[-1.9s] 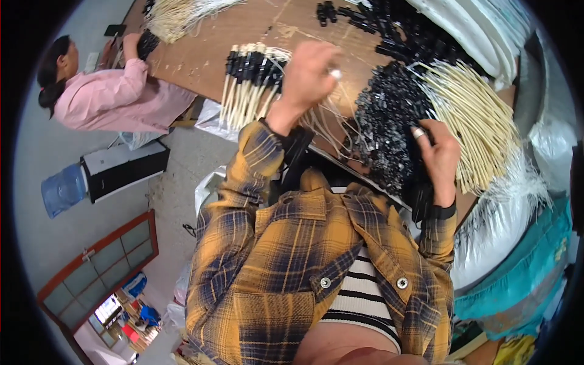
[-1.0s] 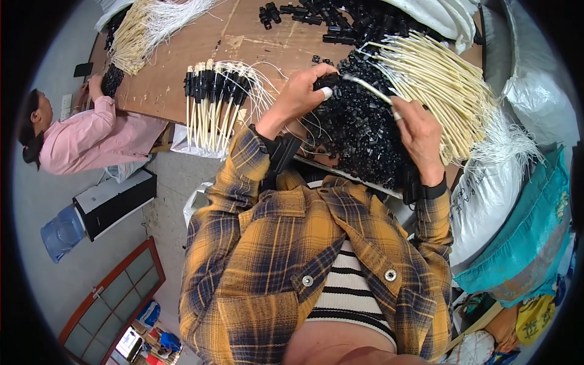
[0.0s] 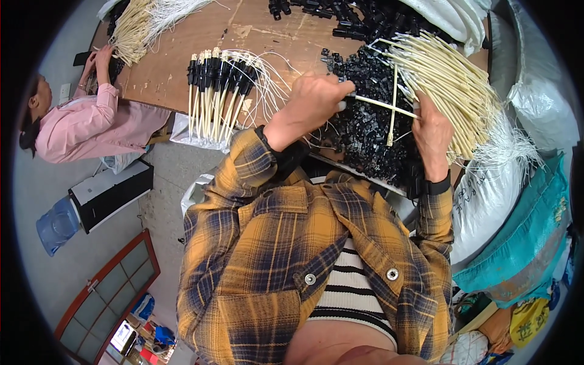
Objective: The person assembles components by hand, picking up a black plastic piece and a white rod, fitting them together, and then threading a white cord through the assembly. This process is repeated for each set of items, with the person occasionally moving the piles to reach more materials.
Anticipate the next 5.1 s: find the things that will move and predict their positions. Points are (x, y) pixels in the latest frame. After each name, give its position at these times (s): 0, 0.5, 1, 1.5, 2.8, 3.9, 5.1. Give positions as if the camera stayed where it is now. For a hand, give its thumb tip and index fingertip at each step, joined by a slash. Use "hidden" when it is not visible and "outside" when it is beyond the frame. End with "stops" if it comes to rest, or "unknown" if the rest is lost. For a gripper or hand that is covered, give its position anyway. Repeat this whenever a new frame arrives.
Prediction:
cream plastic rod with white cord: (383, 105) (375, 110) (370, 100) (364, 94) (353, 84) (356, 102) hidden
black plastic sleeve: (348, 94) (352, 105) (344, 98) (329, 96) (340, 92) (344, 105) (344, 106)
cream plastic rod with white cord: (394, 105) (394, 105) (419, 113) (418, 107) stops
left hand: (347, 106)/(362, 89) (348, 111)/(355, 99) (344, 111)/(350, 96) (331, 109)/(341, 93) (344, 104)/(346, 97) (334, 111)/(348, 99) (345, 114)/(357, 101)
right hand: (418, 104)/(416, 91) (401, 103)/(398, 91) (436, 117)/(443, 84) (436, 109)/(438, 80) (353, 120)/(357, 108) (362, 114)/(359, 105) (361, 116)/(360, 107)

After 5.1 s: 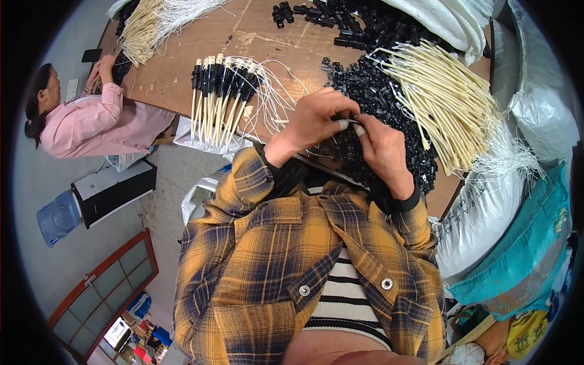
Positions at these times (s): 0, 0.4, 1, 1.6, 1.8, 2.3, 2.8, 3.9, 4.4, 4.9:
cream plastic rod with white cord: hidden (279, 132) (281, 125) (340, 129) (340, 126) (338, 121) (314, 112) (294, 99) (298, 102) hidden
black plastic sleeve: (341, 117) hidden hidden (361, 129) (359, 126) (360, 122) hidden (352, 117) hidden hidden
small black plastic clip: hidden hidden hidden hidden hidden (310, 69) hidden (364, 116) hidden hidden
left hand: (342, 124)/(354, 111) (338, 121)/(340, 120) (340, 125)/(344, 124) (307, 67)/(314, 57) (314, 69)/(322, 60) (309, 70)/(310, 63) (369, 126)/(383, 121) (346, 124)/(364, 109) (349, 122)/(349, 122) (251, 75)/(245, 55)
right hand: (358, 127)/(357, 118) (348, 133)/(346, 119) (352, 132)/(349, 122) (372, 127)/(371, 125) (370, 125)/(369, 122) (372, 122)/(370, 120) (370, 119)/(364, 112) (374, 129)/(367, 115) (359, 127)/(364, 126) (394, 118)/(401, 111)

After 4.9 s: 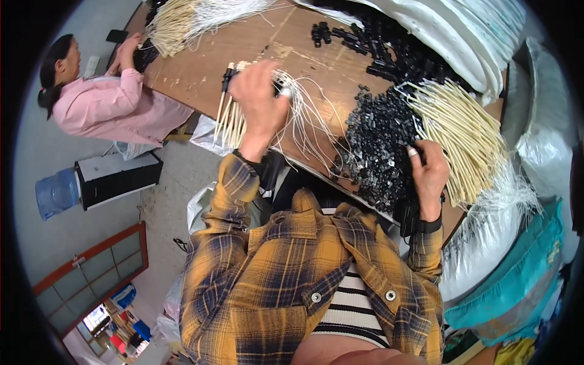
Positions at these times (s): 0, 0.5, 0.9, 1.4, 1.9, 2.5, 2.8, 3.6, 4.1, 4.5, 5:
cream plastic rod with white cord: (433, 151) (433, 151) (434, 144) (407, 129) (383, 149) (375, 110) (385, 125) (320, 135) (318, 139) (317, 143) (355, 158)
black plastic sleeve: hidden (379, 83) (333, 92) (352, 112) (363, 136) (360, 118) (364, 130) (372, 146) (367, 146) (370, 152) (372, 159)
left hand: (286, 89)/(284, 69) (371, 82)/(375, 78) (334, 100)/(341, 87) (350, 121)/(364, 110) (357, 130)/(366, 131) (361, 130)/(365, 127) (363, 139)/(371, 129) (357, 149)/(378, 136) (370, 151)/(376, 142) (370, 150)/(376, 150) (338, 118)/(346, 113)
right hand: (412, 150)/(419, 144) (434, 162)/(436, 159) (450, 161)/(453, 155) (428, 161)/(428, 151) (403, 165)/(400, 149) (395, 170)/(398, 158) (380, 154)/(382, 145) (379, 155)/(378, 145) (381, 152)/(382, 144) (379, 156)/(379, 151) (385, 158)/(384, 154)

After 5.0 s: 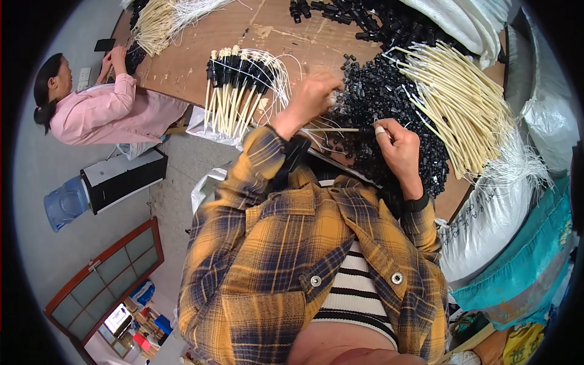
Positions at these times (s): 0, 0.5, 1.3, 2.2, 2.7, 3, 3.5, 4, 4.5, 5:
cream plastic rod with white cord: (345, 130) hidden hidden (293, 107) hidden hidden hidden hidden hidden hidden
black plastic sleeve: (367, 130) (362, 122) (354, 107) hidden hidden hidden hidden hidden hidden hidden
cream plastic rod with white cord: hidden hidden hidden hidden hidden (427, 113) (402, 82) (381, 103) (361, 80) (374, 94)
black plastic sleeve: hidden hidden hidden hidden hidden (373, 43) (350, 63) (350, 82) (349, 90) (359, 100)
small black plastic clip: (339, 92) (366, 111) (364, 109) hidden hidden hidden hidden hidden hidden hidden
left hand: (328, 91)/(336, 85) (357, 108)/(361, 101) (360, 107)/(367, 93) (352, 121)/(358, 116) (260, 74)/(246, 53) (370, 49)/(375, 37) (346, 69)/(347, 57) (349, 75)/(353, 74) (353, 102)/(355, 96) (362, 113)/(367, 103)
right hand: (380, 128)/(378, 125) (376, 117)/(375, 118) (371, 121)/(372, 116) (365, 122)/(371, 118) (364, 127)/(369, 113) (443, 135)/(448, 129) (429, 121)/(428, 108) (402, 117)/(407, 92) (373, 129)/(378, 121) (368, 127)/(373, 118)

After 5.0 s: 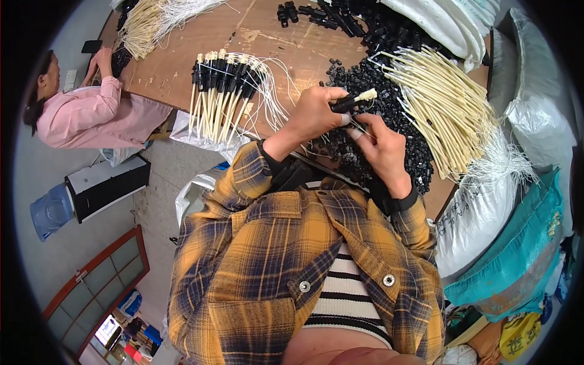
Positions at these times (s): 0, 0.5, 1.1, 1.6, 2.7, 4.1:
cream plastic rod with white cord: (360, 98) (286, 107) (288, 116) (287, 122) (340, 126) (289, 129)
black plastic sleeve: (344, 104) (348, 109) (355, 119) (337, 116) (365, 130) (344, 110)
small black plastic clip: hidden hidden hidden hidden (311, 81) (356, 111)
left hand: (347, 117)/(352, 107) (332, 110)/(350, 100) (343, 130)/(360, 117) (347, 119)/(349, 116) (307, 86)/(316, 75) (353, 109)/(360, 103)
right hand: (354, 130)/(358, 122) (367, 120)/(366, 113) (361, 129)/(361, 120) (361, 129)/(360, 120) (377, 128)/(374, 127) (377, 127)/(376, 117)

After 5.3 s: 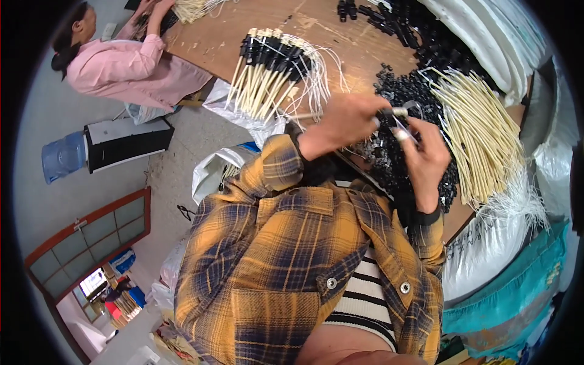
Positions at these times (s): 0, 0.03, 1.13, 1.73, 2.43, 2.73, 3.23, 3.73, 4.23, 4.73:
black plastic sleeve: (384, 113) (372, 100) hidden hidden hidden hidden hidden hidden hidden hidden
cream plastic rod with white cord: hidden hidden (443, 127) (417, 134) (407, 107) (402, 119) (388, 125) (374, 131) hidden hidden
black plastic sleeve: hidden hidden (391, 81) (390, 114) (385, 113) (386, 116) (391, 129) (394, 139) hidden hidden
left hand: (372, 117)/(382, 109) (363, 104)/(370, 97) (389, 87)/(398, 79) (388, 115)/(402, 115) (384, 122)/(392, 111) (374, 117)/(390, 112) (385, 134)/(403, 122) (364, 99)/(378, 91) (394, 125)/(399, 120) (392, 127)/(399, 120)
right hand: (405, 128)/(412, 130) (414, 125)/(421, 126) (450, 146)/(451, 139) (430, 147)/(440, 132) (398, 137)/(402, 129) (407, 134)/(407, 128) (398, 139)/(400, 133) (407, 139)/(404, 136) (403, 131)/(399, 132) (401, 131)/(399, 131)

